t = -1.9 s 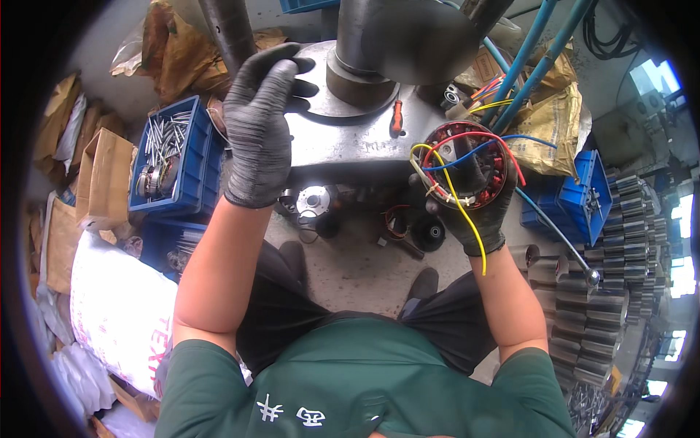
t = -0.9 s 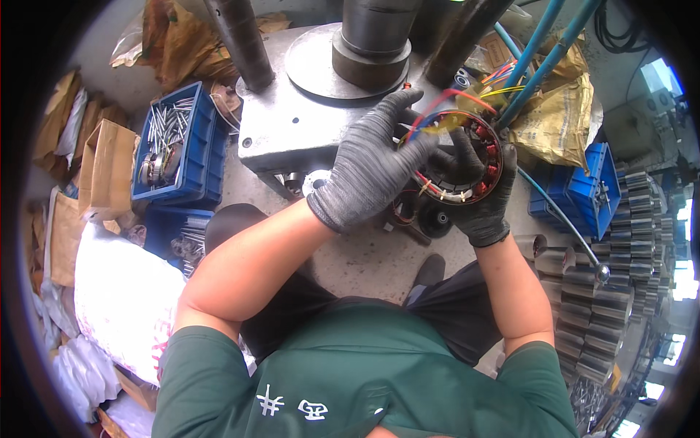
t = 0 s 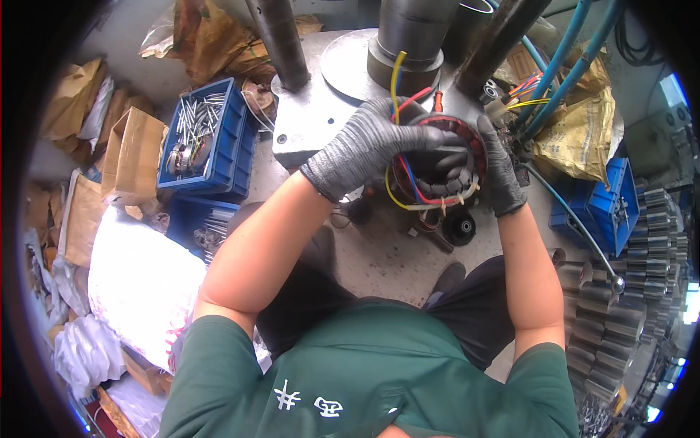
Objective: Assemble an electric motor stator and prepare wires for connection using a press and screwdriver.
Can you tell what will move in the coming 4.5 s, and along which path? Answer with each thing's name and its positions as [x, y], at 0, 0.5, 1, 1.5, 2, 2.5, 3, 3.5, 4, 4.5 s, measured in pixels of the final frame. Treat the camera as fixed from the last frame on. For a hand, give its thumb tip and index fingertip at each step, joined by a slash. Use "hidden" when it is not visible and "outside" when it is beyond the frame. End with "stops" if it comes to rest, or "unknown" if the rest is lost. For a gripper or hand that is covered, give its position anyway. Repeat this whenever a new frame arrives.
motor stator with red, blue and yellow wires: [437, 160] [405, 112] [398, 93] [411, 102] [413, 105] [406, 103] [413, 109] [414, 113] [418, 116] [412, 109]
orange-handled screwdriver: [439, 100] [458, 117] [477, 135] [482, 156] [484, 158] [477, 155] [468, 155] [489, 170] [491, 178] [476, 185]
left hand: [439, 141]/[434, 130] [384, 110]/[390, 96] [380, 100]/[389, 96] [397, 102]/[407, 107] [395, 105]/[407, 109] [395, 107]/[401, 109] [399, 112]/[403, 112] [402, 112]/[414, 116] [405, 122]/[413, 117] [396, 117]/[411, 111]
right hand: [484, 121]/[450, 124] [443, 140]/[437, 125] [486, 141]/[492, 124] [504, 171]/[506, 143] [496, 172]/[498, 148] [492, 167]/[491, 148] [482, 163]/[474, 150] [497, 184]/[510, 159] [485, 187]/[498, 163] [464, 196]/[476, 184]

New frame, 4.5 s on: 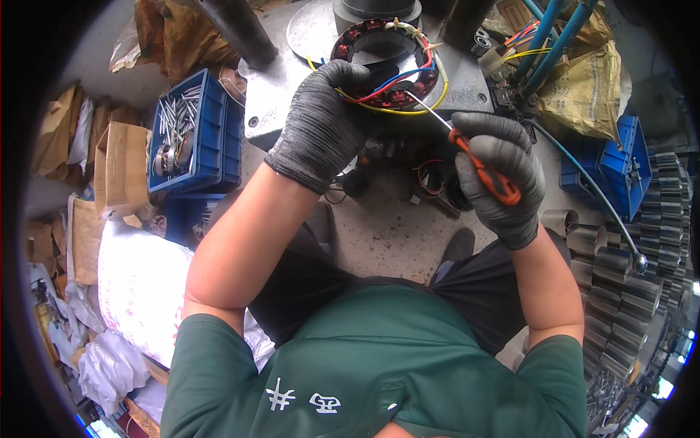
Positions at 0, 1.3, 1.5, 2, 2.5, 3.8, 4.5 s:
motor stator with red, blue and yellow wires: [384, 65] [389, 70] [392, 70] [393, 70] [393, 74] [401, 80] [407, 82]
orange-handled screwdriver: [465, 148] [504, 120] [493, 134] [497, 136] [503, 139] [520, 119] [509, 121]
left hand: [365, 77]/[384, 68] [369, 71]/[380, 71] [374, 73]/[383, 73] [405, 97]/[393, 71] [384, 73]/[393, 77] [388, 83]/[395, 87] [402, 112]/[406, 83]
right hand: [458, 161]/[469, 145] [516, 131]/[508, 107] [510, 142]/[500, 119] [484, 145]/[500, 126] [488, 146]/[505, 125] [531, 122]/[519, 106] [513, 124]/[504, 109]

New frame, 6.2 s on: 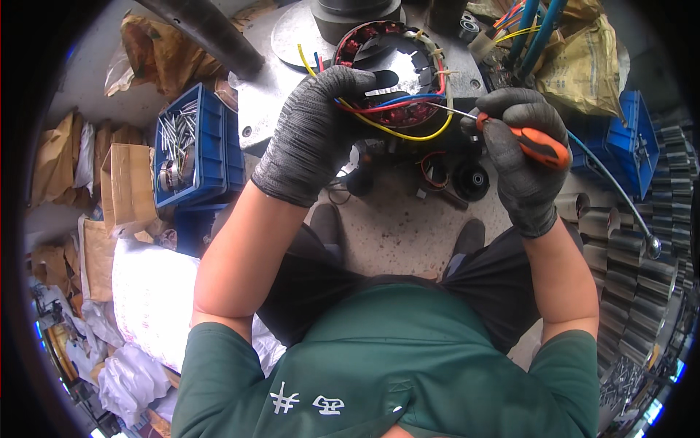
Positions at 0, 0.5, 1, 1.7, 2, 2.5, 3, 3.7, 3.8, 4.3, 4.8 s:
motor stator with red, blue and yellow wires: [389, 74] [382, 70] [387, 73] [386, 74] [386, 69] [396, 74] [401, 81] [400, 83] [401, 87] [395, 80] [402, 83]
orange-handled screwdriver: [501, 127] [503, 140] [501, 146] [519, 111] [515, 122] [489, 154] [518, 136] [502, 157] [504, 153] [508, 155] [510, 155]
left hand: [361, 80]/[377, 79] [365, 84]/[372, 73] [357, 71]/[377, 72] [356, 83]/[373, 79] [354, 82]/[371, 78] [374, 83]/[384, 66] [378, 92]/[392, 69] [369, 96]/[395, 74] [373, 99]/[395, 77] [375, 93]/[390, 78] [366, 83]/[396, 83]
right hand: [477, 132]/[502, 117] [487, 143]/[506, 128] [485, 147]/[502, 136] [528, 117]/[526, 95] [534, 128]/[526, 103] [469, 156]/[486, 135] [497, 138]/[511, 115] [476, 157]/[499, 148] [484, 156]/[506, 143] [496, 158]/[514, 139] [497, 167]/[522, 141]

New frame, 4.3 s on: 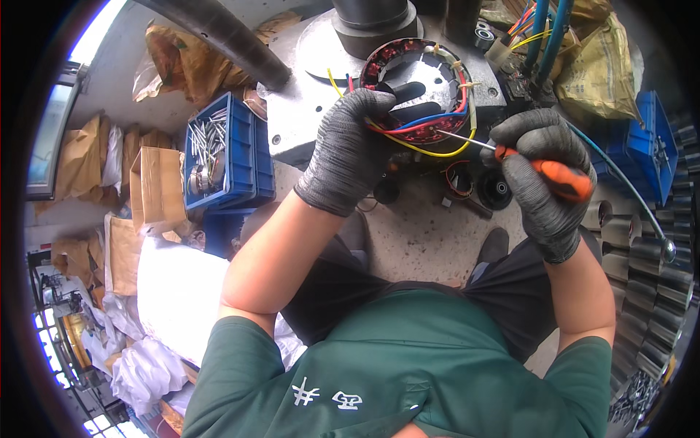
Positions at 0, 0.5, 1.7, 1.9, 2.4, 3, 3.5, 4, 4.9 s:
orange-handled screwdriver: [517, 160] [518, 159] [517, 141] [511, 144] [521, 142] [507, 157] [470, 182] [491, 181] [526, 147]
left hand: [395, 104]/[409, 90] [386, 96]/[415, 95] [403, 109]/[410, 69] [403, 104]/[416, 74] [401, 101]/[424, 87] [398, 104]/[411, 89] [384, 83]/[402, 82] [378, 85]/[400, 90] [402, 102]/[411, 89]
right hand: [507, 163]/[522, 144] [507, 172]/[528, 146] [512, 145]/[513, 128] [511, 146]/[514, 127] [521, 144]/[519, 125] [491, 159]/[504, 145] [470, 199]/[460, 171] [476, 189]/[482, 179] [516, 152]/[527, 139]

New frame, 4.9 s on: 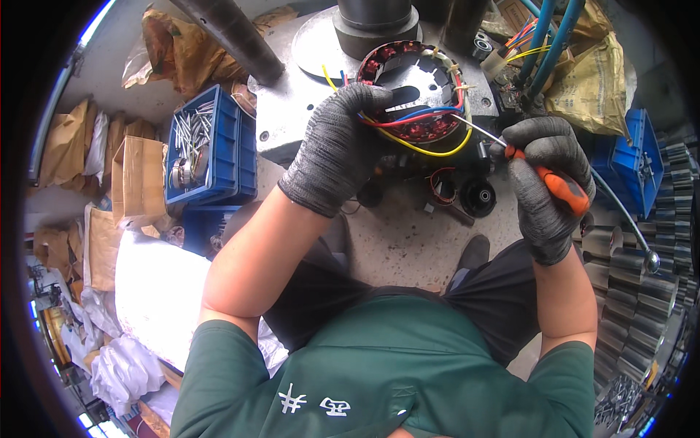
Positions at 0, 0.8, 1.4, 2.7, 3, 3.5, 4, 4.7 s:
motor stator with red, blue and yellow wires: [410, 92] [417, 99] [413, 90] [440, 96] [448, 97] [444, 97] [447, 109] [431, 88]
orange-handled screwdriver: [523, 160] [509, 178] [534, 177] [514, 136] [522, 132] [517, 123] [525, 113] [511, 158]
left hand: [399, 106]/[409, 93] [400, 113]/[410, 100] [392, 102]/[397, 62] [419, 117]/[433, 81] [436, 128]/[400, 57] [371, 75]/[412, 60] [420, 112]/[423, 95] [416, 114]/[396, 76]
right hand: [512, 164]/[526, 153] [492, 181]/[506, 176] [525, 186]/[544, 173] [490, 125]/[501, 95] [489, 122]/[502, 90] [487, 111]/[502, 80] [497, 104]/[505, 82] [487, 154]/[524, 131]

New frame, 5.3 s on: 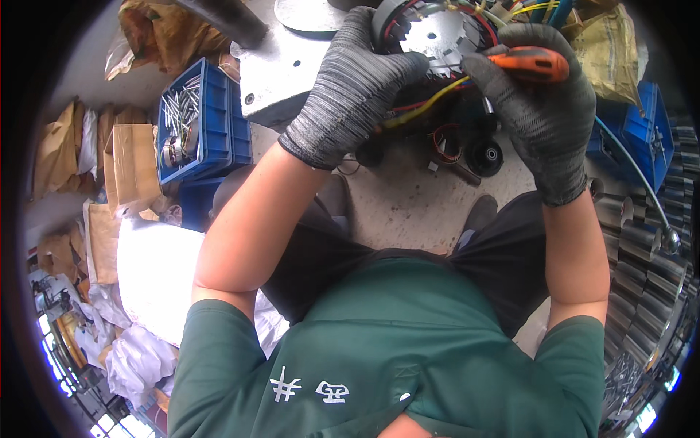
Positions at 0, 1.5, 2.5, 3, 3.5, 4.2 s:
motor stator with red, blue and yellow wires: [437, 33] [384, 21] [381, 24] [386, 13] [393, 13] [453, 28]
orange-handled screwdriver: [509, 61] [507, 97] [481, 98] [558, 67] hidden hidden
left hand: [429, 57]/[408, 16] [372, 38]/[386, 33] [388, 59]/[395, 49] [374, 45]/[359, 15] [370, 43]/[366, 10] [424, 43]/[459, 62]
right hand: [475, 73]/[497, 35] [479, 105]/[513, 94] [454, 109]/[479, 99] [531, 66]/[561, 60] [459, 35]/[454, 14] [450, 83]/outside

